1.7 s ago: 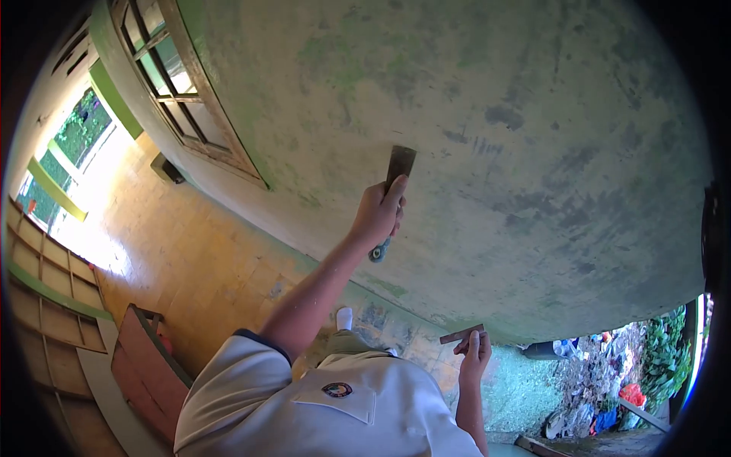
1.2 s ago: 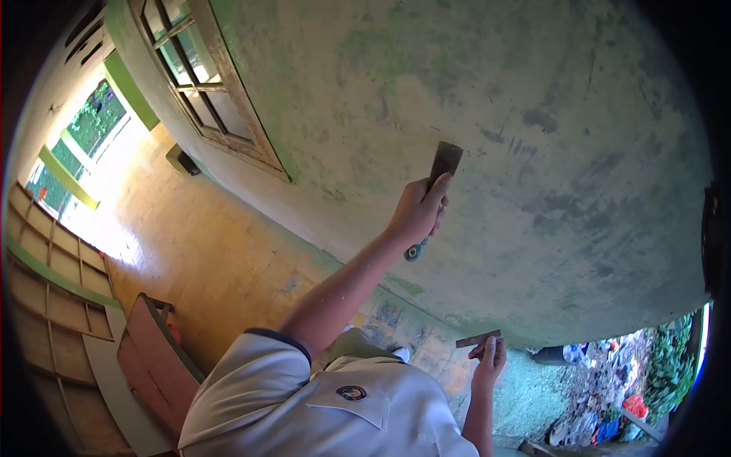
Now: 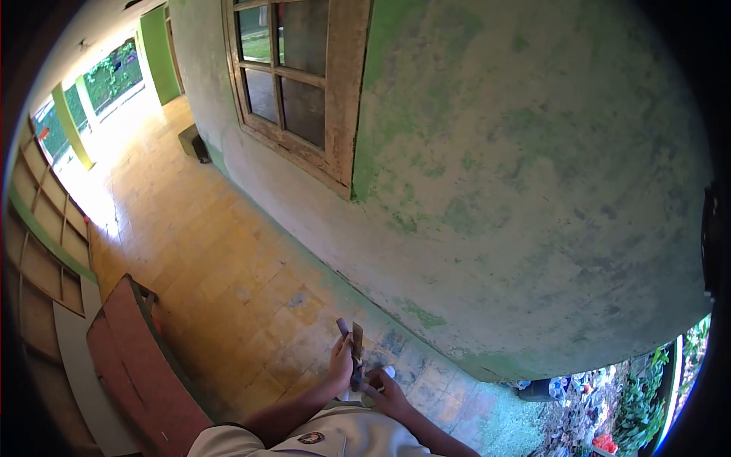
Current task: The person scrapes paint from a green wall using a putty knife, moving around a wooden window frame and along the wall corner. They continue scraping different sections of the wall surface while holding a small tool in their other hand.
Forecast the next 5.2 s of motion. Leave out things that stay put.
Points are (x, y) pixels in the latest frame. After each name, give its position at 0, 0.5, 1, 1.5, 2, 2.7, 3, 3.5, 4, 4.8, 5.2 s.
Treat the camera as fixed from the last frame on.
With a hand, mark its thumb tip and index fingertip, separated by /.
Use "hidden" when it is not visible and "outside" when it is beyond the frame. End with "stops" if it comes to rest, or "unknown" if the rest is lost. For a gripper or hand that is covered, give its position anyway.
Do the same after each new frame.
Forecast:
putty knife with green-black handle: (356, 356) (362, 306) (364, 245) (332, 170) (384, 75) (404, 33) (402, 32) (423, 7) (423, 4) stops
small brown tube-shaped tool: (344, 331) (345, 282) (334, 256) (299, 198) (311, 181) (336, 171) (344, 182) (329, 189) (306, 191) (300, 197) (298, 192)
left hand: (351, 337)/(358, 343) (351, 285)/(359, 287) (328, 246)/(337, 260) (301, 188)/(305, 200) (321, 173)/(312, 184) (342, 163)/(340, 173) (348, 173)/(344, 182) (335, 184)/(326, 191) (314, 184)/(307, 191) (307, 189)/(302, 196) (306, 184)/(298, 193)
right hand: (365, 386)/(369, 378) (364, 330)/(369, 319) (371, 262)/(365, 248) (343, 178)/(351, 168) (384, 74)/(407, 64) (380, 38)/(400, 22) (376, 39)/(399, 30) outside outside stops

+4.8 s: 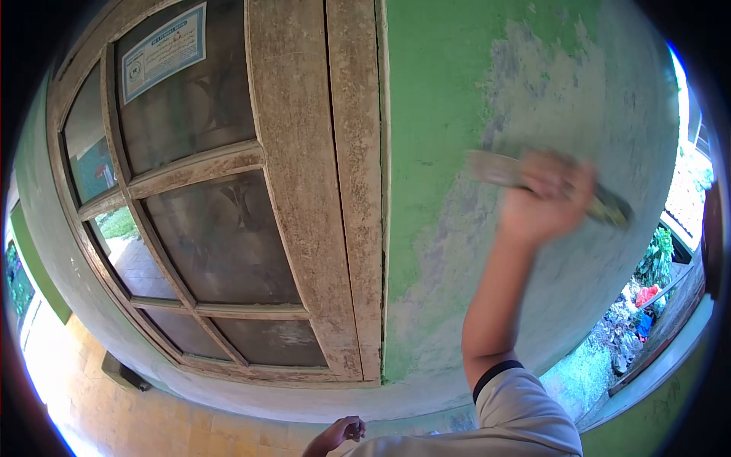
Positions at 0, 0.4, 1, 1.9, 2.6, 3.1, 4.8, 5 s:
putty knife with green-black handle: (551, 184) (546, 182) (547, 185) (551, 184) (360, 426) outside (141, 409) (134, 396)
small brown tube-shaped tool: (355, 431) (354, 431) (357, 433) (354, 435) outside outside hidden hidden
left hand: (353, 419)/(356, 429) (354, 418)/(355, 431) (356, 420)/(356, 433) (355, 421)/(354, 435) (341, 449)/outside outside outside outside
right hand: (603, 174)/(581, 192) (596, 163)/(573, 192) (601, 170)/(578, 194) (601, 167)/(572, 190) (359, 436)/(363, 432) outside/(410, 452) (143, 415)/(145, 415) (132, 399)/(135, 402)

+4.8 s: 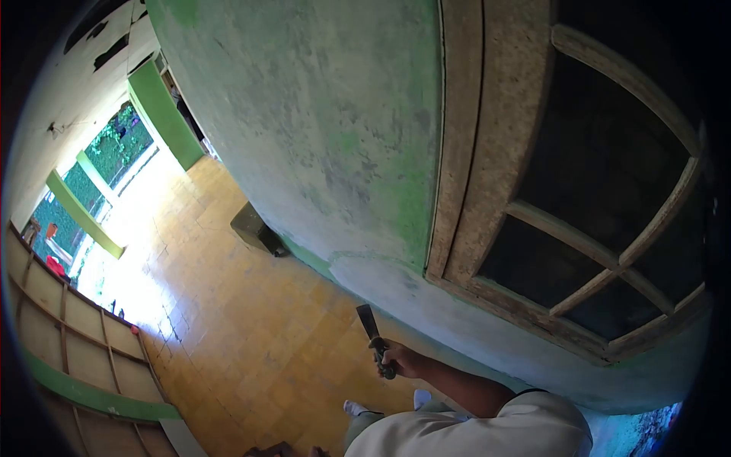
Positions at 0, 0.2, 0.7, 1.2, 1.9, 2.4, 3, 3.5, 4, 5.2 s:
putty knife with green-black handle: (376, 340) (362, 315) (340, 291) (341, 239) (340, 180) (319, 192) (324, 163) (292, 249) (254, 263) (200, 233)
small brown tube-shaped tool: hidden hidden (262, 315) (281, 238) (275, 159) (275, 159) (274, 157) (272, 178) (251, 258) (197, 241)
left hand: (312, 427)/(324, 431) (281, 397)/(291, 404) (270, 303)/(274, 312) (286, 234)/(279, 245) (286, 160)/(273, 163) (285, 160)/(273, 162) (283, 157)/(272, 161) (277, 167)/(273, 186) (256, 249)/(257, 263) (199, 230)/(204, 234)
right hand: (384, 352)/(377, 348) (361, 321)/(357, 323) (341, 283)/(336, 287) (343, 230)/(344, 234) (346, 167)/(342, 181) (333, 177)/(326, 191) (333, 148)/(327, 164) (286, 247)/(293, 250) (244, 271)/(260, 261) (201, 234)/(203, 234)

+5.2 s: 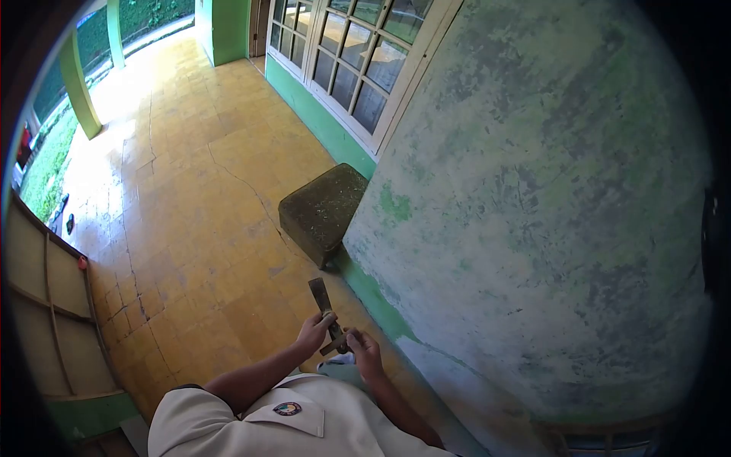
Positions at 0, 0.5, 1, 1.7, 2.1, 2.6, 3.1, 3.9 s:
putty knife with green-black handle: (329, 316) (356, 238) (351, 223) (363, 203) (355, 211) (359, 204) (360, 205) (343, 222)
small brown tube-shaped tool: (335, 344) (408, 271) (418, 265) (419, 259) (424, 261) (421, 270) (427, 279) (430, 288)
left hand: (333, 314)/(335, 319) (358, 223)/(362, 239) (363, 213)/(356, 229) (379, 194)/(367, 208) (370, 201)/(357, 214) (371, 200)/(357, 213) (374, 199)/(361, 209) (361, 212)/(346, 223)
right hand: (350, 338)/(347, 332) (417, 266)/(412, 268) (429, 261)/(423, 262) (430, 253)/(424, 256) (434, 256)/(429, 259) (432, 265)/(427, 267) (438, 274)/(432, 277) (441, 285)/(436, 286)

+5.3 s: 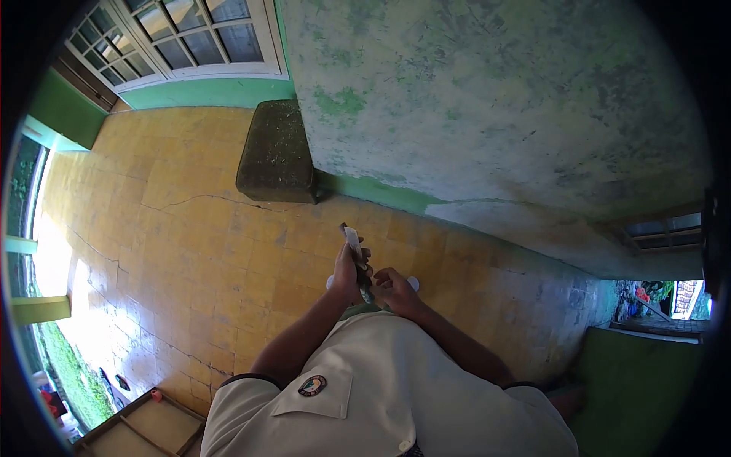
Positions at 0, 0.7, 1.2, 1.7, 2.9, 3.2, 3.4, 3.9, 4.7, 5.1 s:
putty knife with green-black handle: (359, 265) (492, 270) (532, 250) (568, 254) (607, 234) (607, 234) (603, 242) (604, 245) (601, 241) (601, 239)
small brown tube-shaped tool: (346, 232) (446, 255) (462, 263) (525, 211) (548, 260) (553, 257) (556, 258) (563, 257) stops
left hand: (353, 243)/(364, 242) (450, 250)/(450, 254) (459, 247)/(465, 258) (519, 198)/(528, 214) (548, 249)/(545, 250) (553, 246)/(550, 247) (556, 247)/(554, 250) (563, 247)/(562, 249) (563, 249)/(564, 253) (561, 252)/(566, 260)
right hand: (373, 289)/(376, 276) (500, 286)/(491, 279) (532, 256)/(527, 247) (570, 246)/(565, 246) (611, 225)/(606, 230) (611, 222)/(607, 228) (606, 232)/(602, 238) stops

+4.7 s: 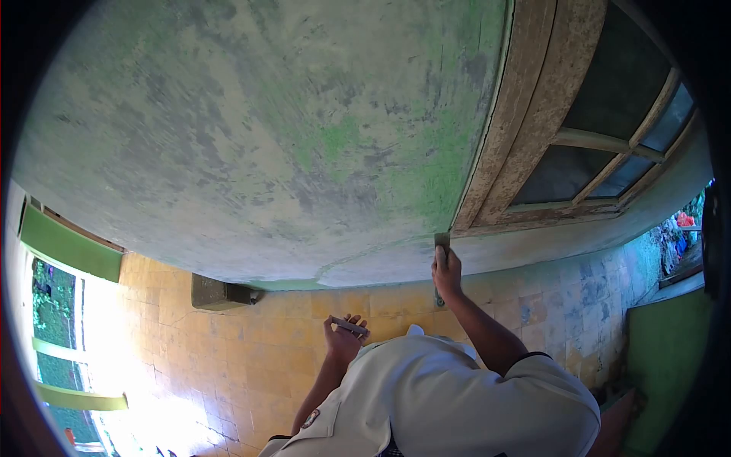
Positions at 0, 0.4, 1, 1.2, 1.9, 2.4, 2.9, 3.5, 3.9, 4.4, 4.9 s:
putty knife with green-black handle: (441, 268) (443, 264) (419, 306) (408, 323) (364, 396) (369, 392) (486, 279) (392, 151) (389, 159) (379, 150) (366, 178)
small brown tube-shaped tool: (348, 326) (348, 330) (365, 348) (366, 361) (372, 414) (362, 423) (372, 374) (343, 352) (326, 327) (331, 317) (334, 317)
left hand: (331, 317)/(349, 318) (331, 321)/(348, 327) (356, 330)/(372, 349) (392, 340)/(399, 337) (367, 400)/(379, 394) (347, 405)/(375, 402) (355, 360)/(372, 368) (328, 341)/(342, 343) (311, 311)/(326, 316) (316, 300)/(331, 306) (319, 301)/(335, 306)
right hand: (440, 245)/(437, 258) (440, 245)/(437, 256) (418, 282)/(415, 294) (408, 304)/(404, 315) (390, 419)/(375, 407) (361, 398)/(363, 391) (498, 283)/(485, 250) (388, 142)/(400, 154) (395, 142)/(412, 164) (376, 142)/(398, 162) (343, 157)/(365, 170)

